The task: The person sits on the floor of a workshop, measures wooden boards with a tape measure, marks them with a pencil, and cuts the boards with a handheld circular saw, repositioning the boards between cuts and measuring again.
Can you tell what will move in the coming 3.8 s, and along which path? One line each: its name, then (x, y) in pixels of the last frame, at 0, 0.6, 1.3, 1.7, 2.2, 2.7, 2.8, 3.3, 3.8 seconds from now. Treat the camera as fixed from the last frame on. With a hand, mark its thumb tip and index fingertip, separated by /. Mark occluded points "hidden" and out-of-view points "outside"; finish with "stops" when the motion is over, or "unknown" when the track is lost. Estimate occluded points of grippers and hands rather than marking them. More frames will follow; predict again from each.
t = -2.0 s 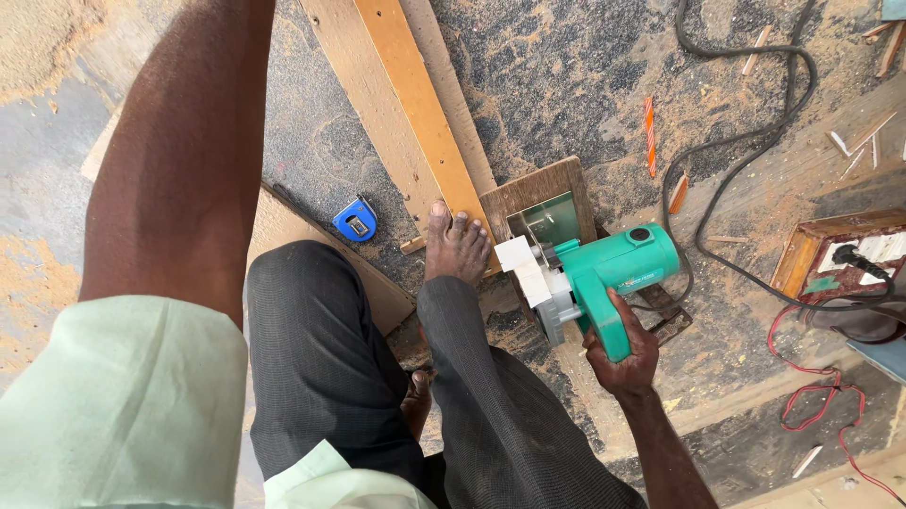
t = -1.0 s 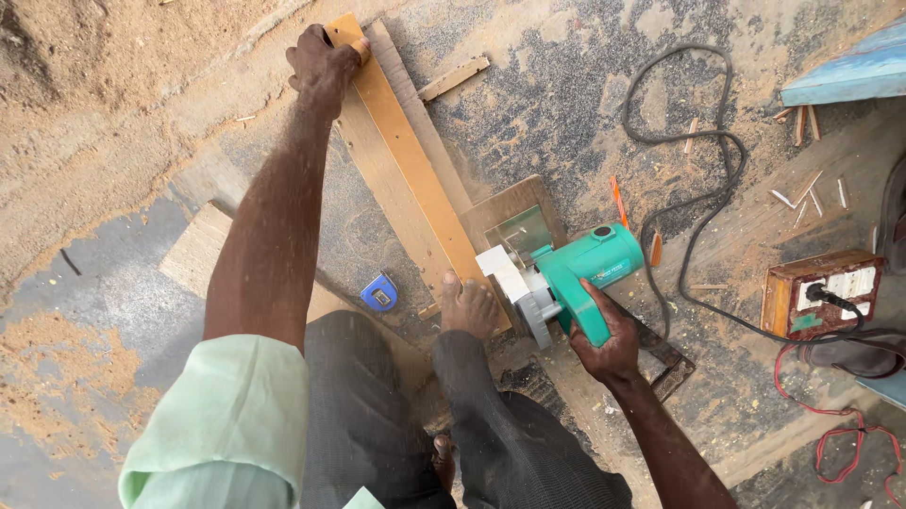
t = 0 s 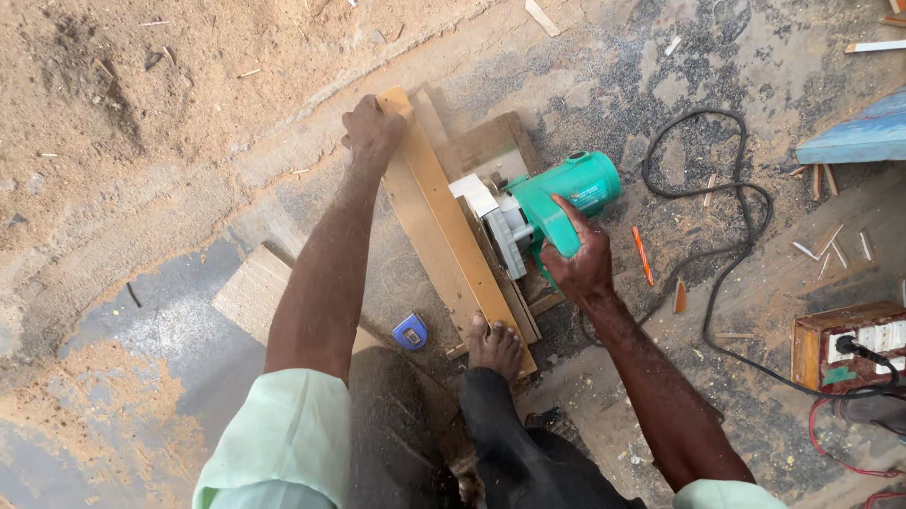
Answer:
green circular saw: (538, 206) (501, 129) (492, 62) (665, 125) (695, 136) stops
thin wooden offcut strip: hidden (477, 212) (477, 212) (477, 212) (477, 212) (496, 207) (505, 209) (538, 203) (520, 172)
left hand: (414, 113)/(385, 107) (413, 114)/(384, 112) (412, 123)/(381, 118) (409, 120)/(376, 103) (409, 112)/(371, 91) (407, 114)/(371, 90) (407, 115)/(372, 90) (407, 112)/(373, 89) (535, 208)/(540, 212)
right hand: (548, 245)/(555, 195) (506, 157)/(514, 105) (514, 33)/outside (743, 108)/(724, 111) (762, 148)/(725, 143) (514, 270)/(510, 267) (524, 276)/(516, 277) (545, 287)/(538, 271) (553, 295)/(539, 290)

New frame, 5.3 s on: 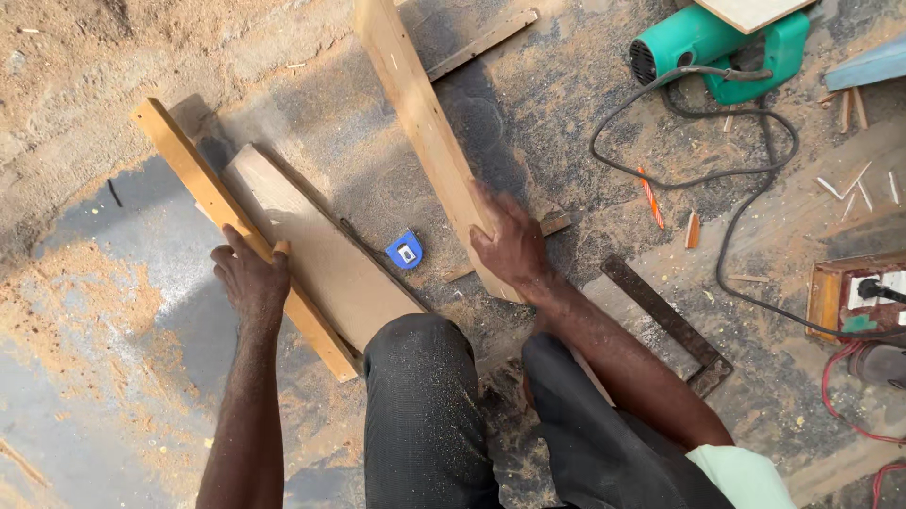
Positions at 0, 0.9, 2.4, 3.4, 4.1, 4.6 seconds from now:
yellow wooden guide batten: (243, 238) (221, 236) stops
wide beige wooden board: (436, 141) (439, 153) (477, 101) (431, 96) (452, 153) (452, 153)
blue tape measure: (405, 252) (405, 252) (405, 252) (384, 230) (508, 274) (549, 186)
short wooden support stick: (545, 230) (545, 230) (461, 212) (517, 169) stops
left hand: (289, 240)/(224, 215) (411, 156)/(414, 139) (438, 223)/(433, 203) (397, 197)/(360, 183) (475, 267)/(474, 267) (447, 231)/(444, 234)
right hand: (471, 230)/(478, 175) (542, 190)/(551, 152) (502, 127)/(512, 108) (452, 131)/(482, 100) (499, 278)/(495, 262) (529, 198)/(540, 186)

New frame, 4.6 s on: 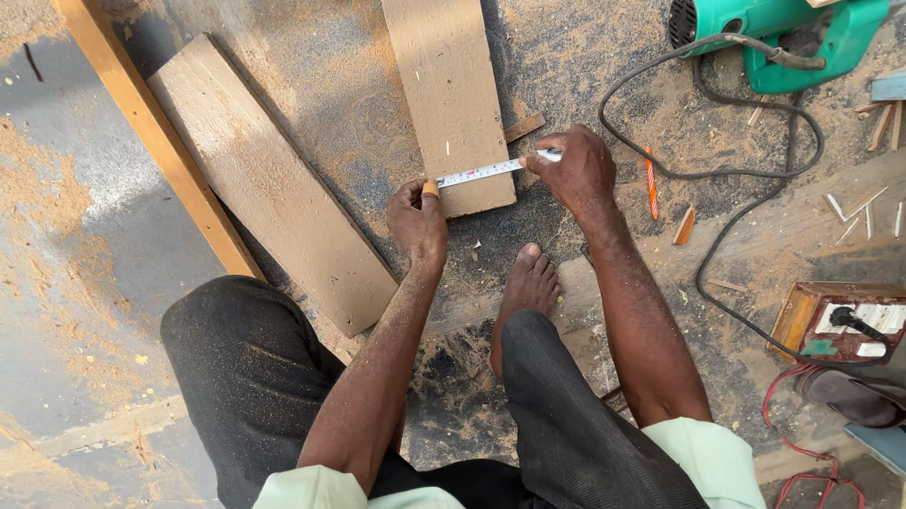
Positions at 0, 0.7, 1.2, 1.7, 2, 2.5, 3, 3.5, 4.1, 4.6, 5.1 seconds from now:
blue tape measure: (549, 156) (523, 154) (531, 159) (530, 160) (530, 159) (526, 159) (507, 164) (504, 164) (502, 165) (521, 162) (537, 157)
orange pencil: (651, 182) (651, 182) (651, 182) (649, 180) (621, 186) (556, 173) (522, 163) (520, 164) (520, 161) (565, 127) (563, 128)
left hand: (430, 184)/(426, 186) (524, 232)/(525, 188) (506, 224)/(522, 205) (504, 220)/(525, 199) (504, 215)/(523, 196) (508, 214)/(523, 193) (513, 217)/(522, 184) (514, 217)/(523, 184) (514, 215)/(524, 184) (513, 212)/(524, 193) (510, 212)/(527, 192)
right hand: (525, 164)/(540, 152) (514, 160)/(517, 153) (571, 151)/(574, 146) (645, 200)/(652, 198) (618, 208)/(615, 191) (546, 173)/(537, 165) (511, 171)/(511, 155) (509, 169)/(511, 155) (508, 168)/(510, 153) (536, 135)/(540, 121) (533, 156)/(546, 140)

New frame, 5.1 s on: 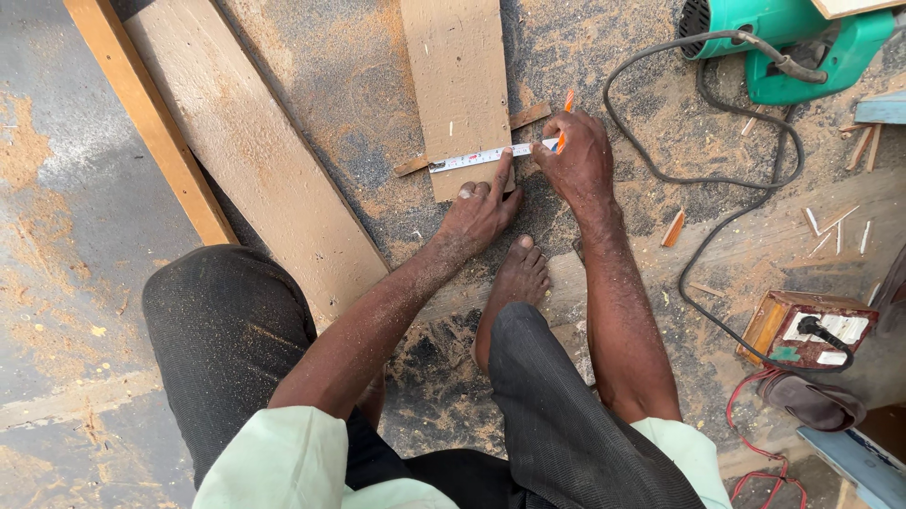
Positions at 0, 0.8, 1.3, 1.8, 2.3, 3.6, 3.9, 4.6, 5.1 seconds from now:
blue tape measure: (551, 144) (545, 149) (526, 153) (525, 153) (525, 151) (553, 142) (536, 145) (529, 135) (524, 135)
orange pencil: (565, 123) (556, 133) (541, 135) (541, 135) (539, 132) (574, 117) (551, 121) (537, 150) (528, 155)
left hand: (502, 204)/(521, 186) (431, 169)/(421, 162) (429, 165)/(423, 156) (432, 170)/(424, 164) (431, 170)/(422, 164) (504, 201)/(496, 144) (510, 200)/(508, 144) (512, 204)/(509, 145) (502, 189)/(506, 146)
right hand: (531, 150)/(545, 135) (525, 151)/(538, 145) (516, 153)/(521, 142) (515, 153)/(521, 142) (514, 152)/(516, 142) (529, 144)/(547, 132) (511, 138)/(529, 128) (529, 148)/(532, 140) (515, 157)/(512, 143)

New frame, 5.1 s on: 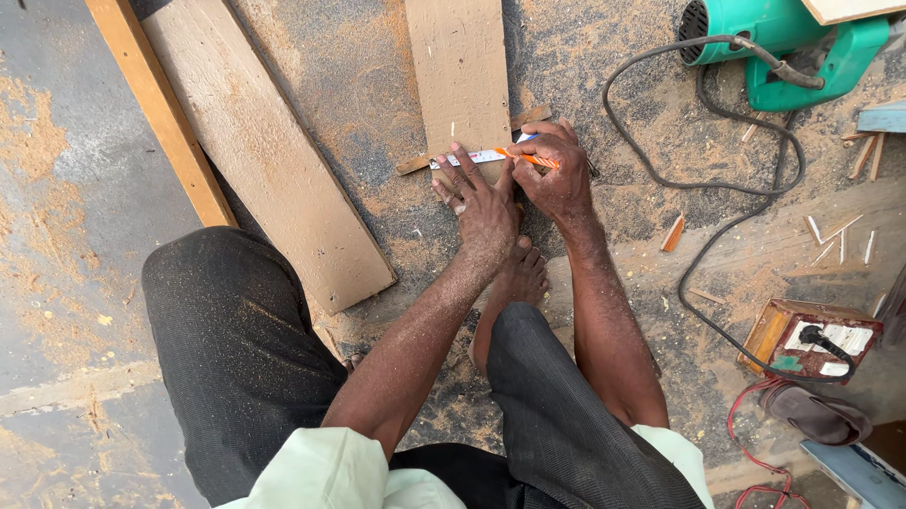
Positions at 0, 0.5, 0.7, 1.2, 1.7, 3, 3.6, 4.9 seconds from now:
blue tape measure: (527, 140) (526, 141) (527, 139) (526, 139) (526, 141) outside outside outside
orange pencil: (528, 157) (526, 157) (527, 154) (525, 154) (524, 156) hidden outside outside
left hand: (503, 193)/(509, 150) (504, 193)/(509, 152) (506, 193)/(510, 150) (504, 189)/(511, 150) (502, 190)/(512, 147) outside outside outside
right hand: (516, 159)/(513, 146) (508, 156)/(510, 148) (512, 154)/(512, 144) (514, 156)/(513, 144) (517, 153)/(516, 140) outside outside outside

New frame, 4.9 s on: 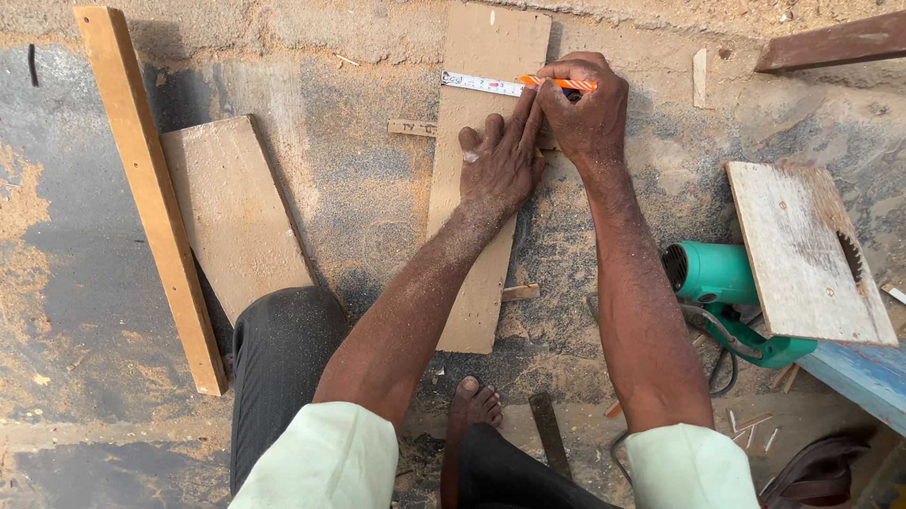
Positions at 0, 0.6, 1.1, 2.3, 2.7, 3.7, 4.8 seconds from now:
yellow wooden guide batten: (153, 201) (153, 201) (155, 202) (459, 248) (458, 248) (462, 222) (453, 241)
blue tape measure: (563, 93) (560, 87) (545, 376) (552, 384) stops
orange pencil: (556, 83) (589, 67) (565, 375) (458, 376) (458, 372) stops
left hand: (537, 160)/(534, 97) (533, 157)/(536, 94) (194, 239)/(139, 237) (491, 178)/(485, 116) (495, 171)/(486, 116) (489, 177)/(477, 111) (483, 174)/(474, 117)
right hand: (543, 79)/(542, 69) (559, 98)/(569, 56) (546, 382)/(553, 359) (444, 356)/(446, 344) (442, 357)/(442, 344) (444, 351)/(445, 342) (439, 355)/(439, 346)

